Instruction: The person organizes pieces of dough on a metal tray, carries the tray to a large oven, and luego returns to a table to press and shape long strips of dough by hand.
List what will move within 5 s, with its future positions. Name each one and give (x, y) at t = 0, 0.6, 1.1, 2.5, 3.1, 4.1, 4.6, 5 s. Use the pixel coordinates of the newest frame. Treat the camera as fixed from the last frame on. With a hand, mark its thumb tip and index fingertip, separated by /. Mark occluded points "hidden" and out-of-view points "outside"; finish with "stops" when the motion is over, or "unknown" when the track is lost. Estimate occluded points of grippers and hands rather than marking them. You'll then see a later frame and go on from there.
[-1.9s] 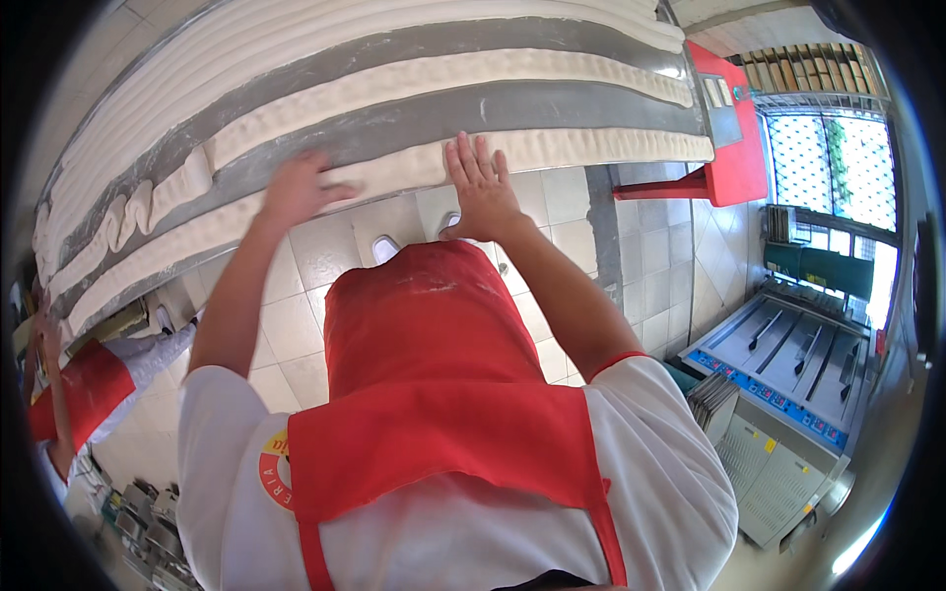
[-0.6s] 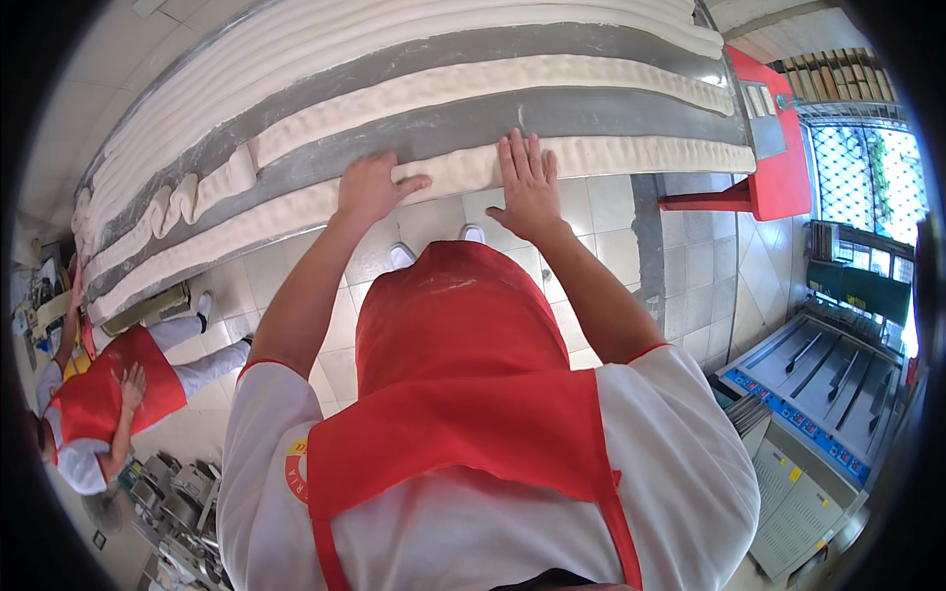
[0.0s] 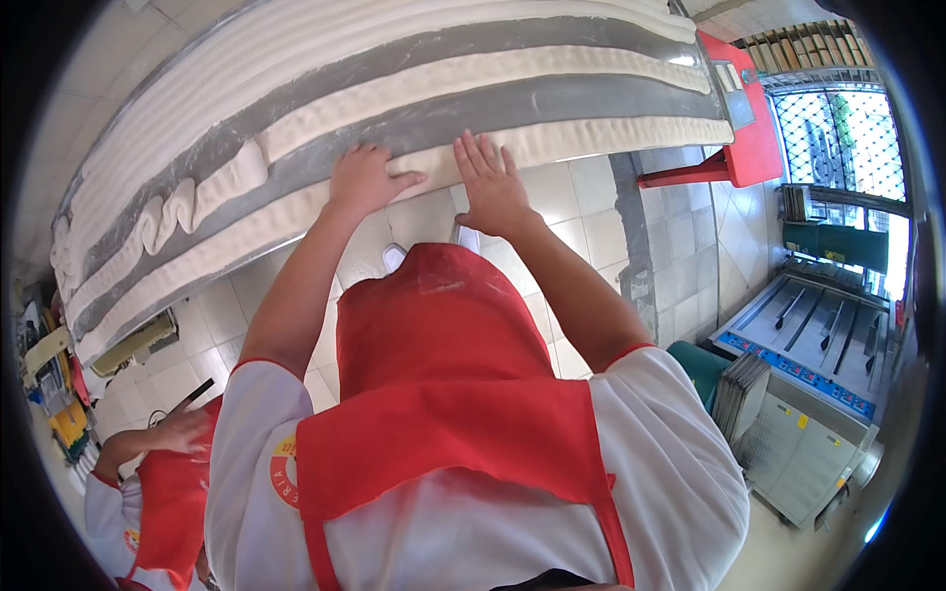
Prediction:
long flattened dough strip: (421, 167) (390, 180) (370, 187) (321, 205) (293, 216) (278, 220) (270, 228) (249, 235)
left hand: (425, 179)/(388, 161) (368, 207)/(330, 182) (339, 208)/(307, 193) (304, 223)/(279, 208) (230, 266)/(209, 249) (266, 239)/(256, 213) (252, 248)/(233, 228) (234, 255)/(217, 238)
right hand: (469, 214)/(467, 138) (426, 229)/(418, 157) (411, 211)/(409, 150) (361, 257)/(350, 177) (334, 249)/(325, 177) (305, 255)/(292, 186) (309, 270)/(293, 191) (285, 288)/(264, 214)

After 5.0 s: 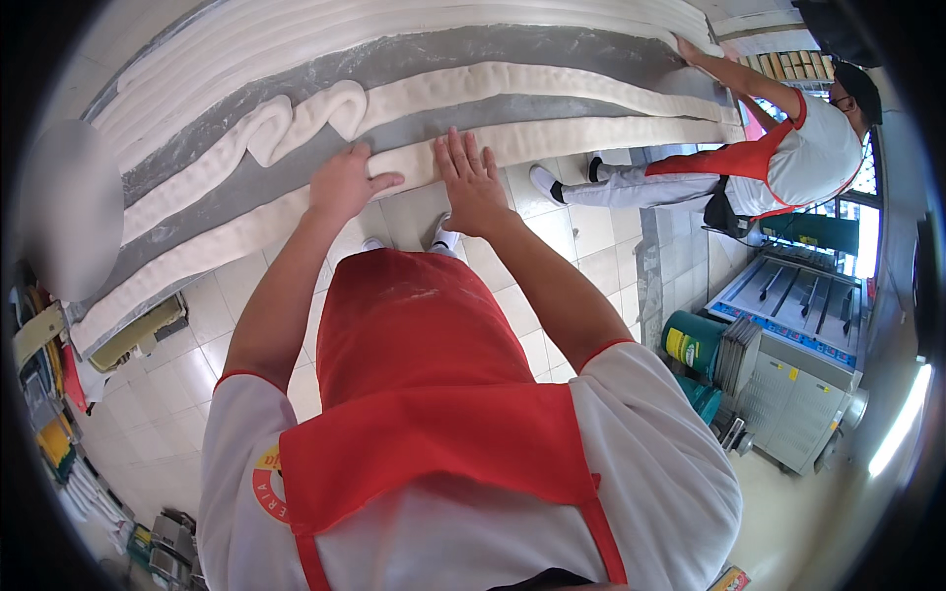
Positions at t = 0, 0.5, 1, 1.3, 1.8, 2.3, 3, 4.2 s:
long flattened dough strip: (418, 163) (393, 172) (378, 175) (377, 175) (379, 174) (343, 190) (325, 196) (277, 215)
left hand: (402, 180)/(363, 162) (289, 227)/(260, 213) (323, 197)/(295, 179) (339, 196)/(325, 172) (356, 190)/(325, 170) (324, 207)/(290, 182) (230, 247)/(204, 243) (227, 254)/(206, 237)
right hand: (446, 224)/(444, 143) (433, 203)/(439, 129) (410, 207)/(404, 144) (405, 209)/(407, 138) (404, 225)/(402, 145) (373, 243)/(362, 158) (347, 228)/(344, 160) (315, 258)/(302, 178)

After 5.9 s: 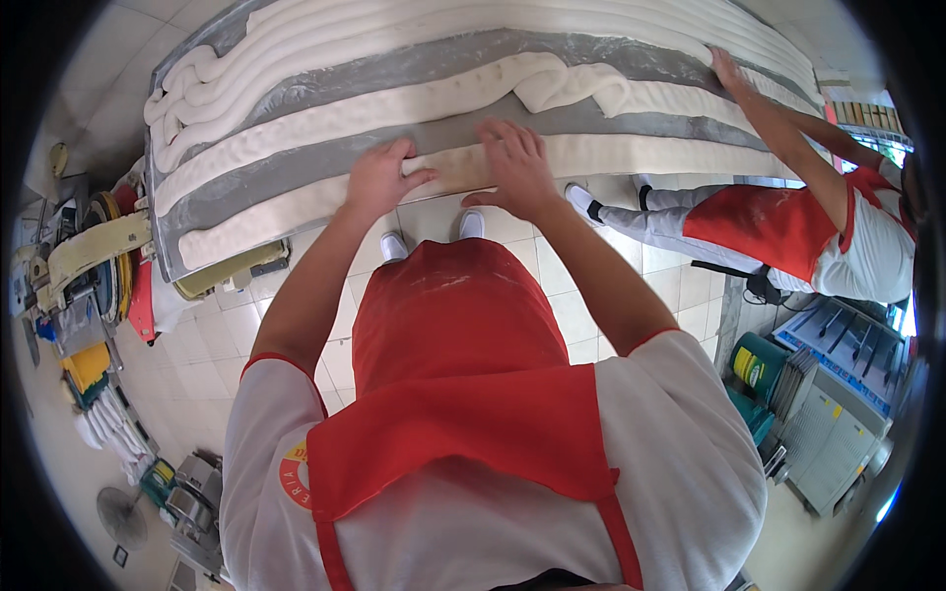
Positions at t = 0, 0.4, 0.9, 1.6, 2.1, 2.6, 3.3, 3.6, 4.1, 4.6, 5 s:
long flattened dough strip: (466, 165) (472, 166) (454, 168) (407, 179) (390, 185) (390, 179) (410, 178) (399, 181) (385, 186) (403, 180) (386, 182)
left hand: (432, 176)/(408, 156) (405, 188)/(377, 170) (393, 183)/(367, 168) (292, 221)/(268, 210) (319, 211)/(292, 192) (309, 215)/(286, 193) (275, 220)/(257, 205) (262, 230)/(243, 213) (243, 257)/(220, 218) (237, 256)/(215, 219) (230, 259)/(211, 218)
right hand: (474, 201)/(483, 131) (479, 223)/(482, 143) (448, 239)/(439, 153) (395, 224)/(399, 150) (383, 224)/(389, 154) (374, 245)/(367, 169) (319, 267)/(302, 195) (300, 272)/(283, 200) (281, 249)/(273, 193) (303, 255)/(291, 187) (274, 275)/(249, 207)

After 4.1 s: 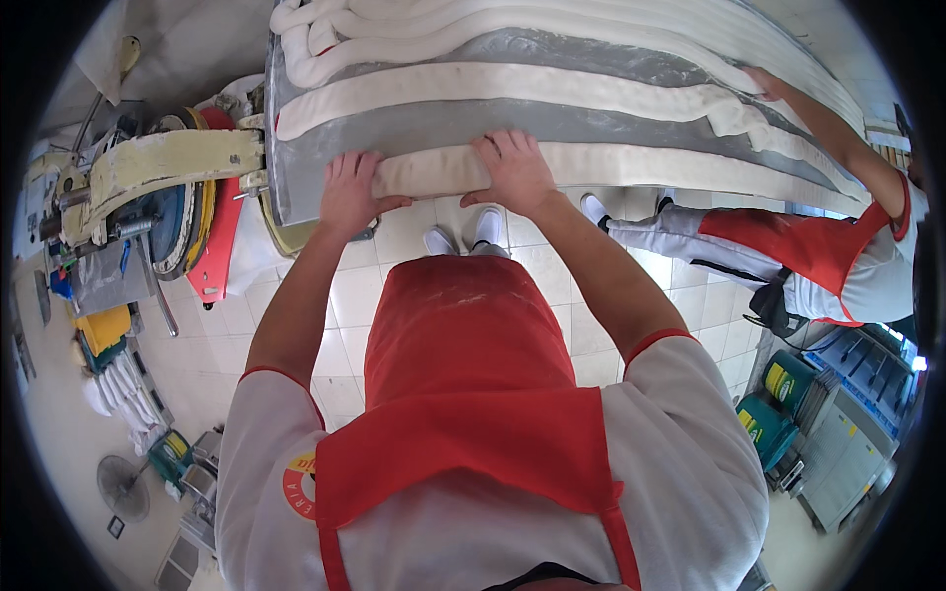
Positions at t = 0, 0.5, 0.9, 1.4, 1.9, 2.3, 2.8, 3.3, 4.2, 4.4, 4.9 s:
long flattened dough strip: (576, 163) (590, 162) (564, 166) (531, 166) (514, 167) (527, 163) (598, 163) (603, 167) (719, 108) stops
left hand: (405, 205)/(380, 154) (393, 203)/(369, 154) (385, 205)/(367, 152) (367, 203)/(348, 155) (343, 189)/(340, 169) (358, 216)/(346, 155) (401, 208)/(384, 152) (433, 214)/(417, 145) (541, 375)/(576, 339) (595, 433)/(637, 412) (694, 430)/(725, 409)
right hand: (468, 203)/(475, 139) (487, 214)/(503, 137) (445, 231)/(445, 146) (403, 242)/(394, 158) (371, 248)/(351, 173) (373, 214)/(362, 150) (459, 202)/(469, 138) (457, 207)/(475, 137) (546, 433)/(554, 440) (582, 430)/(589, 433) (695, 436)/(699, 435)

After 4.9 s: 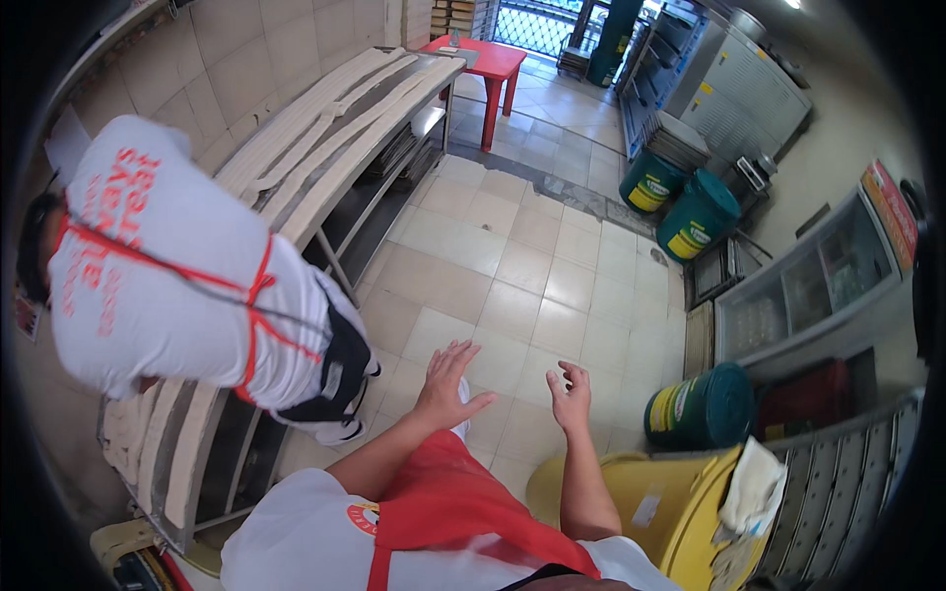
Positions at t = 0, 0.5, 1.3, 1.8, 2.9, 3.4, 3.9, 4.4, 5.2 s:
long dough strip with folds: (288, 188) (288, 188) (288, 188) (400, 97) (411, 85) (412, 81) (404, 91) (397, 92) (384, 98)
left hand: (490, 395)/(475, 346) (448, 208)/(422, 184) (428, 94)/(415, 94) (421, 89)/(405, 94) (447, 64)/(436, 71) (439, 74)/(426, 81) (437, 76)/(422, 85) (429, 82)/(412, 91) (418, 93)/(398, 103)
right hand: (549, 376)/(562, 365) (594, 406)/(602, 415) (520, 80)/(518, 80) (445, 65)/(436, 65) (444, 66)/(439, 67) (450, 73)/(440, 65) (445, 78)/(434, 69) (437, 83)/(425, 75) (429, 89)/(415, 81)

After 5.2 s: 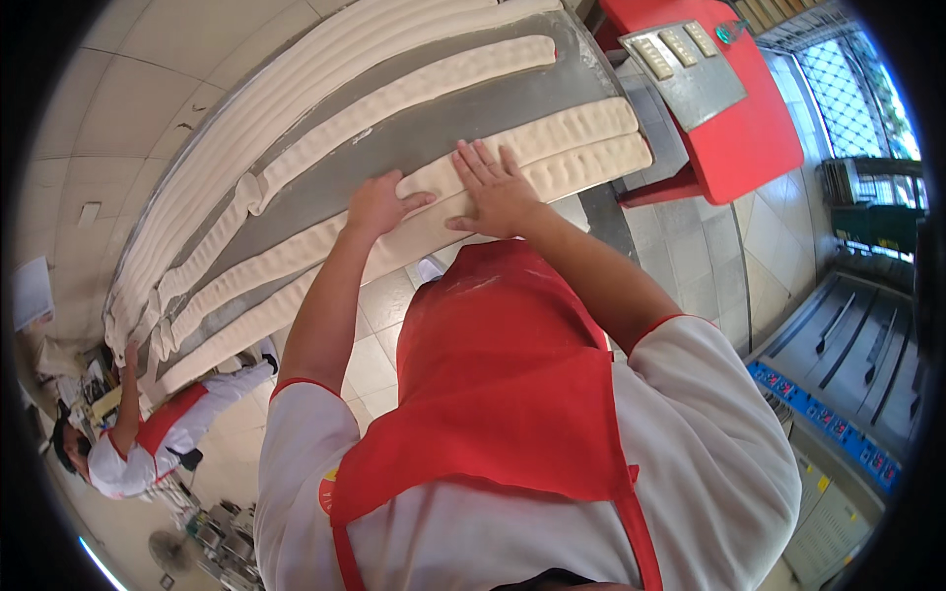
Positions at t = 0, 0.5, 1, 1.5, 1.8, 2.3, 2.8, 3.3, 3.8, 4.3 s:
long dough strip with folds: (303, 248) (299, 250) (311, 253) (275, 277) (279, 275) (261, 277) (270, 276) (274, 281) (280, 276) (273, 281)
left hand: (432, 203)/(394, 187) (396, 224)/(367, 207) (305, 266)/(286, 258) (332, 244)/(310, 235) (332, 248)/(308, 236) (307, 274)/(288, 254) (244, 303)/(233, 290) (268, 291)/(253, 275) (279, 283)/(262, 266) (260, 299)/(247, 286)
right hand: (449, 219)/(461, 150) (403, 240)/(421, 167) (388, 247)/(405, 180) (376, 256)/(390, 189) (349, 270)/(362, 201) (321, 287)/(328, 223) (310, 291)/(318, 233) (291, 307)/(290, 252) (306, 284)/(295, 240) (288, 300)/(288, 250)

